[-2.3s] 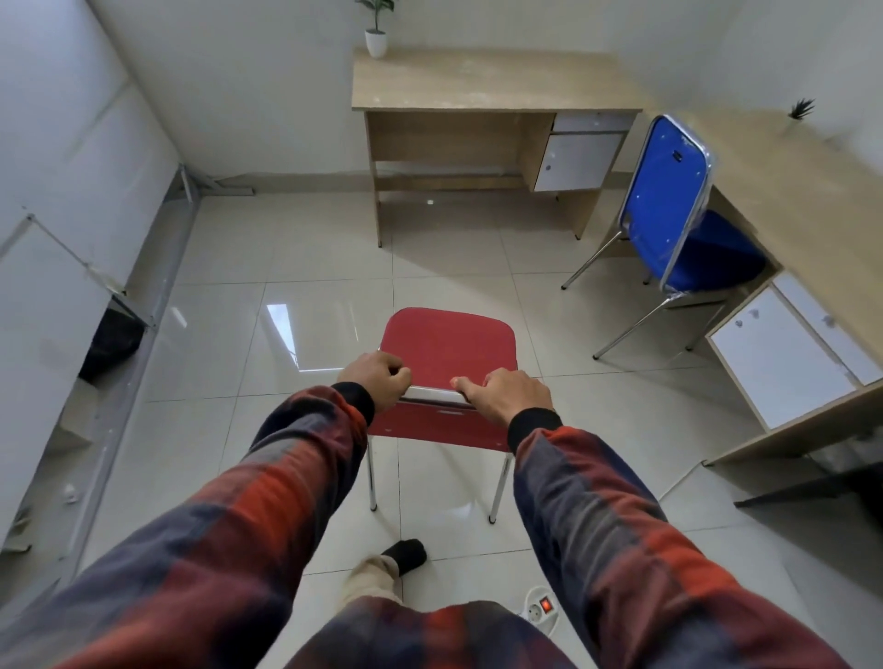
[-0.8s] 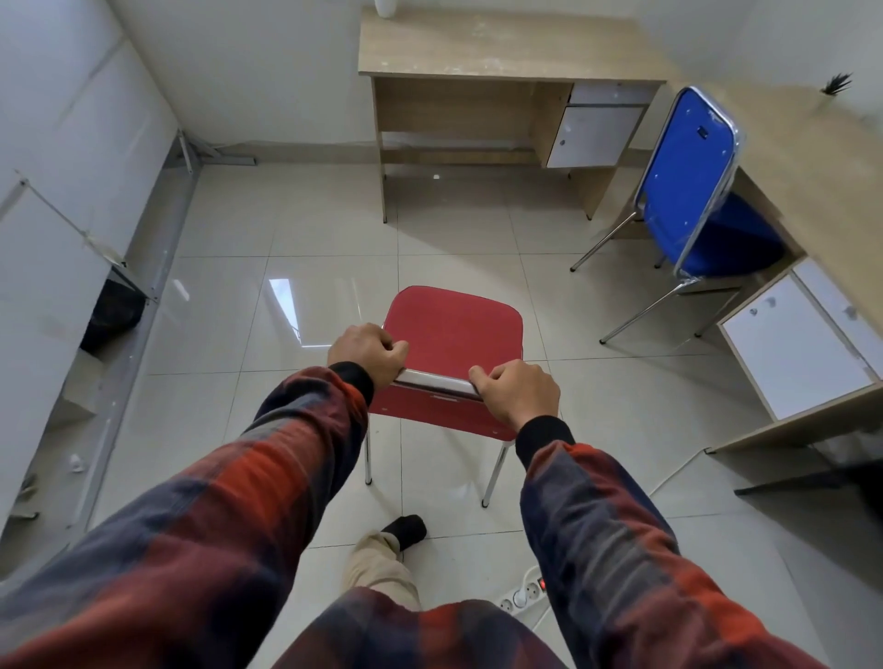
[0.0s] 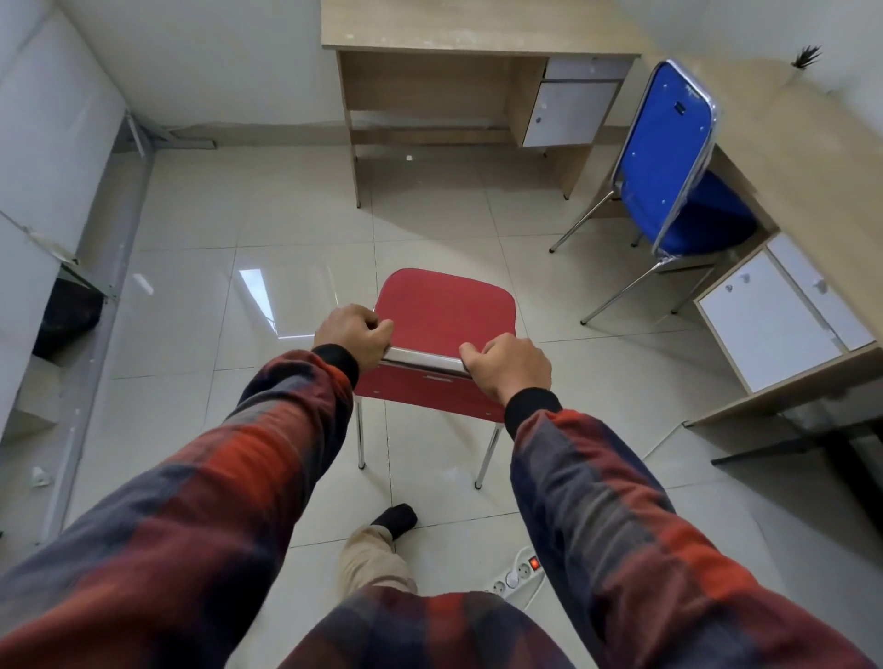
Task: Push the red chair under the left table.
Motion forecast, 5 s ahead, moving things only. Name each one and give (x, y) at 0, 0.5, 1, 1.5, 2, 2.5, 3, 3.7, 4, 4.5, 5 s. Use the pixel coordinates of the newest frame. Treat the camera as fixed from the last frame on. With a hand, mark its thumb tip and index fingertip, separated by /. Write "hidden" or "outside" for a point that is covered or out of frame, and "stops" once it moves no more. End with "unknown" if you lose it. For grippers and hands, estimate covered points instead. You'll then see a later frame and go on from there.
red chair with chrome frame: (439, 348) (438, 326) (433, 306) (435, 290) (449, 282) (451, 264) (450, 258) (451, 242) (444, 237) (443, 221) (440, 221)
left hand: (382, 327)/(377, 352) (396, 305)/(390, 328) (384, 282)/(381, 308) (384, 266)/(381, 291) (403, 257)/(403, 282) (402, 226)/(401, 252) (405, 228)/(405, 255) (407, 203)/(406, 228) (395, 206)/(394, 230) (419, 198)/(411, 226) (446, 215)/(418, 241)
right hand: (466, 342)/(486, 377) (477, 322)/(498, 349) (462, 302)/(483, 328) (462, 284)/(479, 312) (477, 275)/(497, 297) (472, 246)/(495, 266) (478, 246)/(493, 273) (480, 213)/(499, 244) (469, 220)/(484, 247) (486, 217)/(495, 239) (487, 212)/(504, 246)

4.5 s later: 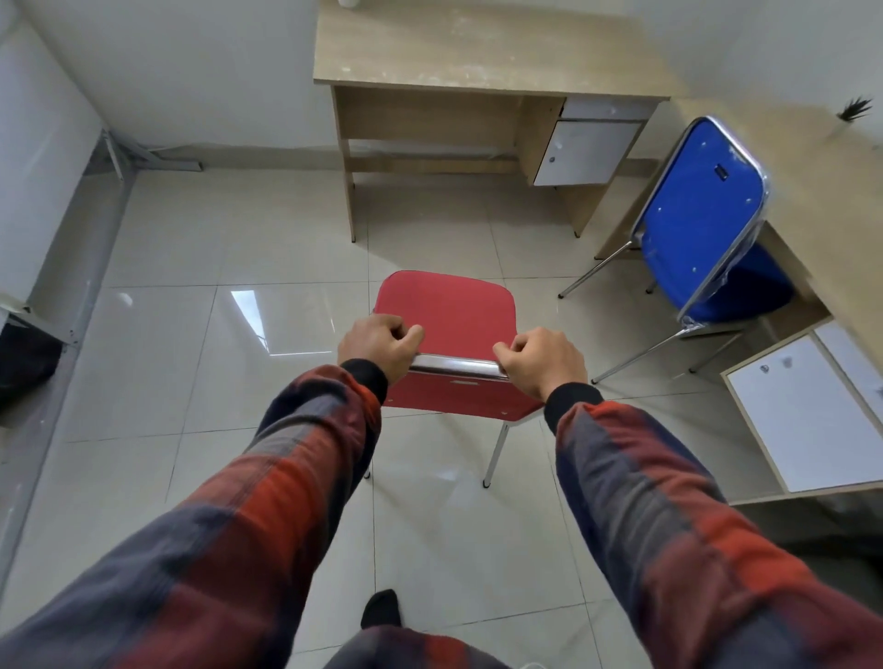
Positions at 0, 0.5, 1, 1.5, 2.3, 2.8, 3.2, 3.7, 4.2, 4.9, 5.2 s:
red chair with chrome frame: (444, 350) (441, 350) (440, 336) (430, 317) (421, 305) (422, 290) (426, 273) (419, 258) (419, 245) (422, 225) (431, 218)
left hand: (414, 328)/(403, 353) (449, 347)/(412, 372) (432, 329)/(391, 358) (398, 295)/(371, 327) (364, 286)/(348, 308) (379, 273)/(366, 292) (393, 261)/(377, 279) (376, 240)/(364, 259) (372, 230)/(362, 247) (380, 206)/(372, 224) (395, 198)/(385, 220)
right hand: (500, 345)/(511, 372) (501, 340)/(522, 385) (475, 334)/(501, 370) (452, 312)/(478, 348) (433, 300)/(458, 338) (452, 284)/(473, 319) (464, 269)/(486, 304) (446, 252)/(468, 281) (443, 238)/(464, 272) (450, 215)/(469, 245) (462, 205)/(481, 240)

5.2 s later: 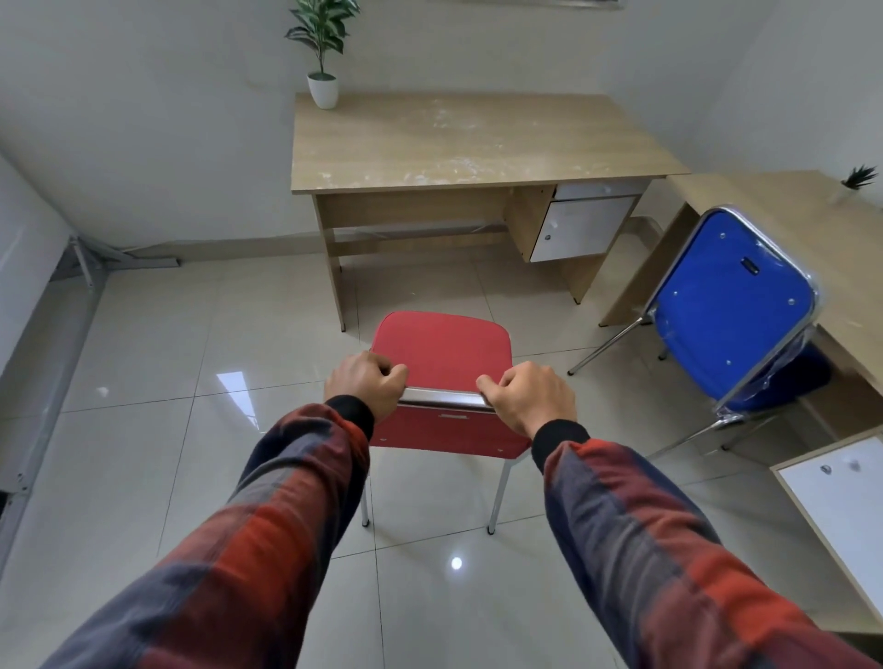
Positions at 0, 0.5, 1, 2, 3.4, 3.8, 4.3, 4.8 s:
red chair with chrome frame: (441, 389) (448, 357) (458, 337) (445, 296) (398, 259) (417, 245) (420, 230) (433, 234)
left hand: (395, 370)/(384, 394) (386, 331)/(381, 356) (406, 331)/(395, 354) (383, 276)/(380, 302) (388, 247)/(360, 276) (430, 240)/(397, 265) (401, 210)/(372, 245) (406, 214)/(390, 245)
right hand: (480, 373)/(506, 407) (466, 336)/(495, 369) (485, 331)/(504, 362) (457, 284)/(478, 313) (425, 262)/(443, 295) (471, 252)/(484, 276) (443, 232)/(460, 260) (453, 226)/(470, 252)

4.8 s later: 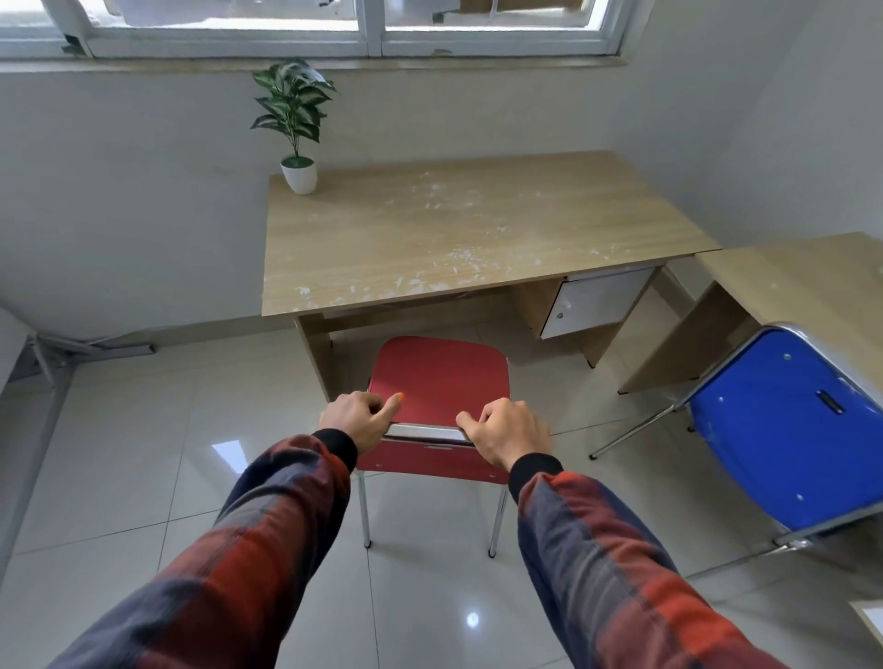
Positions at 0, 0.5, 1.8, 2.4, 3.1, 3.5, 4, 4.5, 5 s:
red chair with chrome frame: (436, 415) (456, 408) (439, 370) (433, 363) (461, 358) (470, 361) (469, 352) (464, 347) (459, 343)
left hand: (400, 392)/(381, 426) (462, 399)/(433, 428) (421, 345)/(396, 371) (420, 336)/(392, 363) (461, 328)/(446, 364) (467, 336)/(457, 368) (471, 329)/(460, 355) (462, 320)/(452, 345) (449, 312)/(443, 335)
right hand: (462, 409)/(486, 438) (502, 394)/(523, 421) (474, 350)/(486, 379) (463, 338)/(476, 364) (520, 328)/(538, 350) (528, 330)/(547, 353) (528, 317)/(546, 338) (520, 307)/(536, 329) (503, 304)/(520, 324)

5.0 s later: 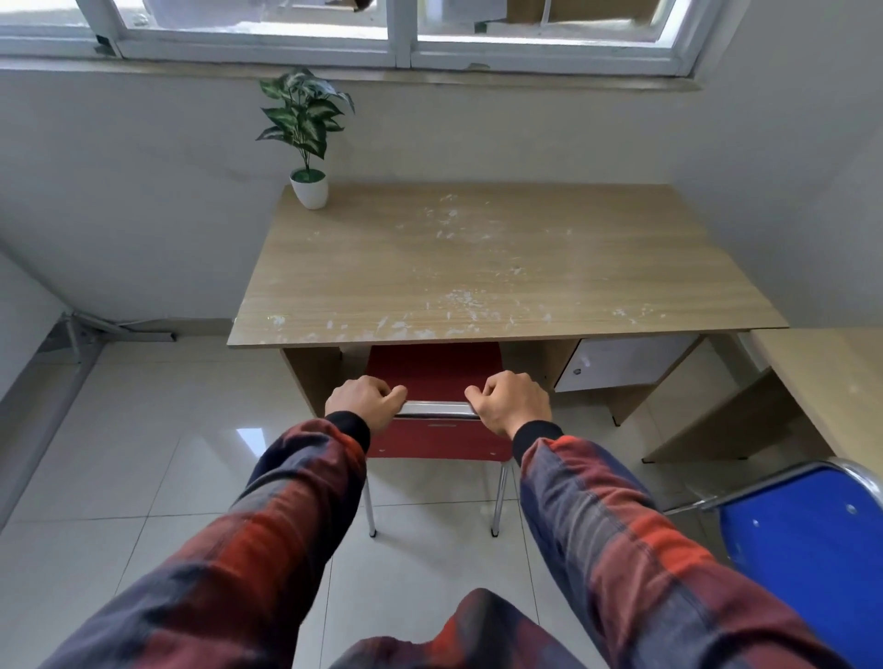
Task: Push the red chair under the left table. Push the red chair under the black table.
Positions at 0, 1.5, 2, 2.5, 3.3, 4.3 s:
red chair with chrome frame: (436, 403) (448, 389) (445, 386) (430, 394) stops
left hand: (400, 387)/(391, 412) (417, 337)/(402, 361) (404, 359)/(400, 358) (367, 420)/(374, 387) outside outside
right hand: (468, 385)/(485, 413) (485, 342)/(494, 351) (439, 368)/(477, 349) (400, 417)/(409, 414) outside outside

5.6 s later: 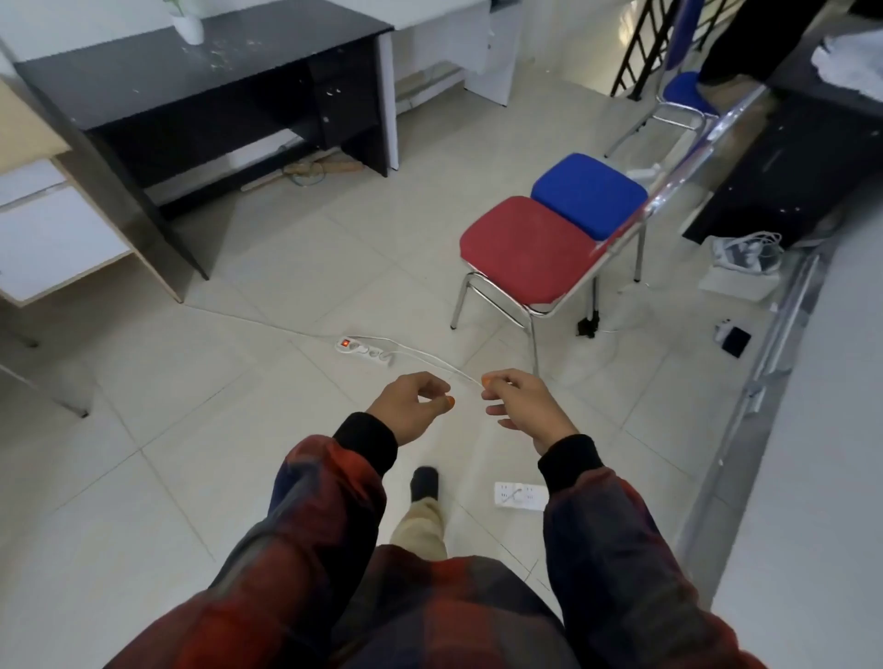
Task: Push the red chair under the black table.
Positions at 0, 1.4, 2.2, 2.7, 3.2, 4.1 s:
red chair with chrome frame: (559, 259) (559, 259) (541, 252) (534, 257) (521, 268) (493, 249)
left hand: (450, 398)/(448, 391) (580, 211)/(581, 213) (692, 163)/(673, 179) (702, 147)/(671, 198) (663, 161)/(655, 186) (617, 146)/(620, 161)
right hand: (487, 383)/(479, 383) (620, 200)/(613, 197) (740, 157)/(731, 152) (707, 154)/(700, 152) (672, 154)/(681, 168) (628, 135)/(637, 149)

